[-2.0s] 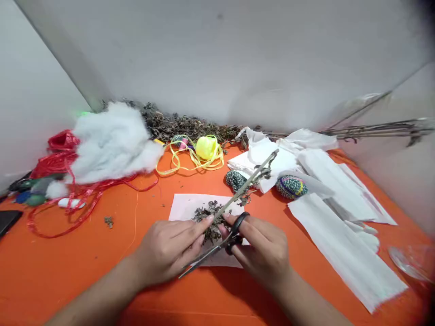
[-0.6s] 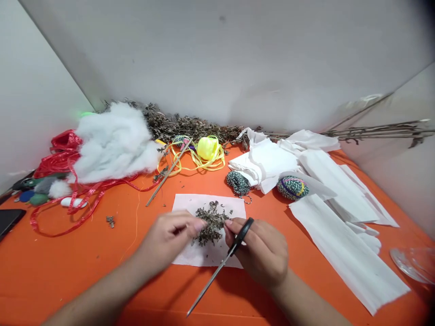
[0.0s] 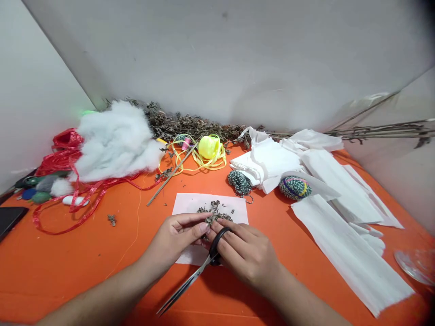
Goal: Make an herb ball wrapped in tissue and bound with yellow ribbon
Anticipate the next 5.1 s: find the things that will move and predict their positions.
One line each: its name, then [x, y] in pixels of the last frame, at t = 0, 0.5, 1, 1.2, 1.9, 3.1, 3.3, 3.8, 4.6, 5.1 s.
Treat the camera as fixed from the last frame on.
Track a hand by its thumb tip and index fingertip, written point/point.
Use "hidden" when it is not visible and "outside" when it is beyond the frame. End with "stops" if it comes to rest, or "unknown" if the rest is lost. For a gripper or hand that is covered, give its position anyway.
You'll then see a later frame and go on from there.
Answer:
black-handled scissors: [203, 266] [223, 241] [227, 265] [222, 267] [225, 263] [248, 215] [238, 222] [230, 228] stops
left hand: [211, 225]/[213, 215] [208, 226]/[207, 213] [206, 222]/[205, 207] [209, 223]/[206, 216] [217, 239]/[215, 233] [210, 213]/[207, 204] [215, 216]/[212, 209] [220, 228]/[214, 220] [217, 220]/[209, 216] [218, 222]/[210, 214]
right hand: [217, 242]/[209, 236] [227, 231]/[218, 225] [219, 245]/[215, 234] [217, 248]/[212, 236] [222, 242]/[213, 230] [251, 215]/[255, 210] [233, 231]/[248, 225] [236, 233]/[242, 236] [243, 231]/[244, 239] [237, 232]/[243, 240]

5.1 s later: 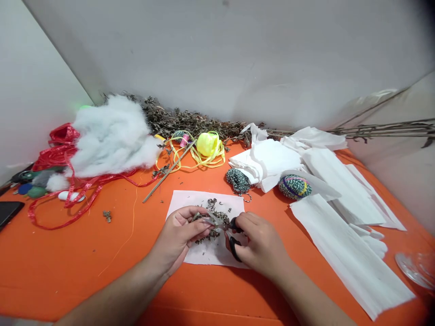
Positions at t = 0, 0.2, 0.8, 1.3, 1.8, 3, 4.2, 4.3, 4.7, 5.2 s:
left hand: [212, 220]/[206, 212] [210, 219]/[205, 210] [209, 216]/[201, 210] [210, 215]/[201, 206] [210, 219]/[204, 209] [209, 214]/[203, 203] [211, 220]/[202, 206] [211, 220]/[203, 209] [206, 210]/[201, 206] [211, 220]/[203, 209]
right hand: [233, 231]/[239, 239] [238, 231]/[244, 241] [231, 230]/[238, 238] [235, 230]/[242, 237] [223, 231]/[232, 234] [222, 232]/[232, 232] [223, 229]/[232, 232] [227, 229]/[234, 234] [235, 229]/[241, 236] [226, 230]/[234, 233]

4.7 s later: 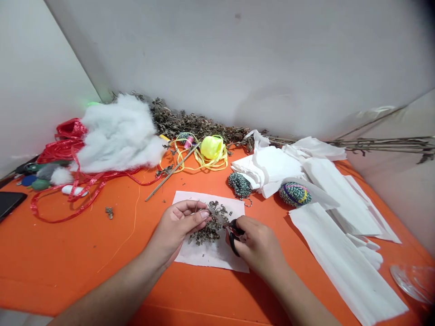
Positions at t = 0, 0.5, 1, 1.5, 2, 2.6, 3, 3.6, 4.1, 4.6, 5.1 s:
left hand: [210, 212]/[205, 207] [214, 221]/[206, 211] [214, 217]/[207, 210] [206, 209]/[202, 205] [201, 202]/[198, 199] [206, 208]/[202, 206] [208, 211]/[204, 209] [213, 217]/[209, 213] [214, 217]/[208, 214] [210, 213]/[205, 207] [212, 216]/[204, 209]
right hand: [235, 232]/[242, 239] [226, 233]/[234, 236] [235, 233]/[240, 240] [226, 229]/[239, 237] [240, 223]/[234, 206] [220, 242]/[230, 234] [230, 228]/[223, 219] [226, 232]/[221, 225] [231, 230]/[220, 225] [224, 230]/[219, 221] [233, 229]/[221, 225]

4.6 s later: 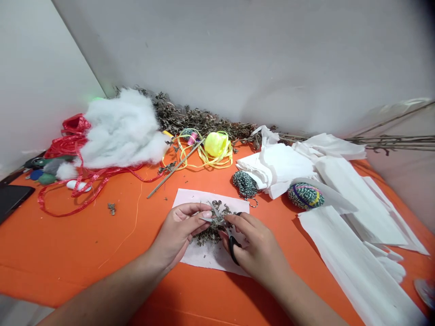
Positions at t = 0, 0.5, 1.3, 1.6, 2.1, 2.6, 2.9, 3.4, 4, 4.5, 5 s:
left hand: [212, 214]/[207, 208] [214, 217]/[206, 209] [213, 219]/[204, 201] [211, 217]/[202, 200] [208, 208]/[199, 196] [212, 215]/[202, 199] [209, 210]/[198, 198] [209, 209]/[199, 198] [211, 213]/[201, 201] [208, 209]/[199, 198] [207, 208]/[198, 196]
right hand: [228, 232]/[222, 222] [237, 231]/[224, 226] [234, 232]/[223, 224] [235, 232]/[222, 225] [227, 231]/[223, 222] [237, 231]/[224, 225] [236, 229]/[225, 226] [225, 234]/[222, 225] [234, 231]/[224, 227] [233, 227]/[226, 225] [226, 233]/[225, 223]

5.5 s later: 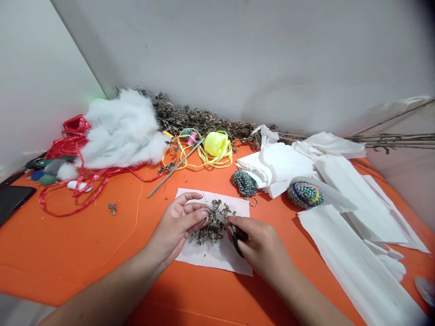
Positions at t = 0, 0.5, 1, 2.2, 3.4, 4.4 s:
left hand: [208, 210]/[199, 198] [201, 201]/[190, 193] [208, 210]/[197, 202] [208, 208]/[196, 202] [213, 214]/[204, 208] [210, 210]/[208, 211]

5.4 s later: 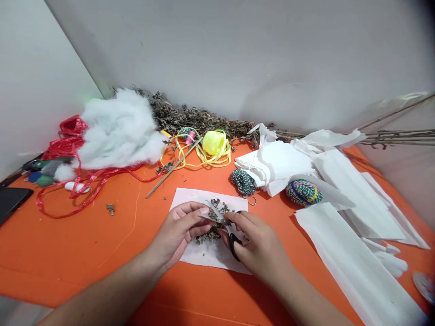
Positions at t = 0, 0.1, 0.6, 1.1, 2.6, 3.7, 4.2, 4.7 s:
black-handled scissors: [226, 226] [226, 226] [229, 226] [227, 227] [258, 207] [270, 220] [273, 227] [264, 216]
left hand: [209, 209]/[206, 209] [208, 207]/[208, 210] [210, 212]/[208, 213] [216, 216]/[210, 216] [217, 219]/[215, 212] [213, 222]/[222, 215] [213, 221]/[222, 217] [203, 207]/[208, 203]
right hand: [229, 230]/[223, 219] [230, 230]/[223, 219] [237, 226]/[225, 220] [236, 229]/[223, 220] [273, 206]/[257, 194] [274, 231]/[284, 237] [289, 243]/[276, 228] [255, 239]/[254, 246]

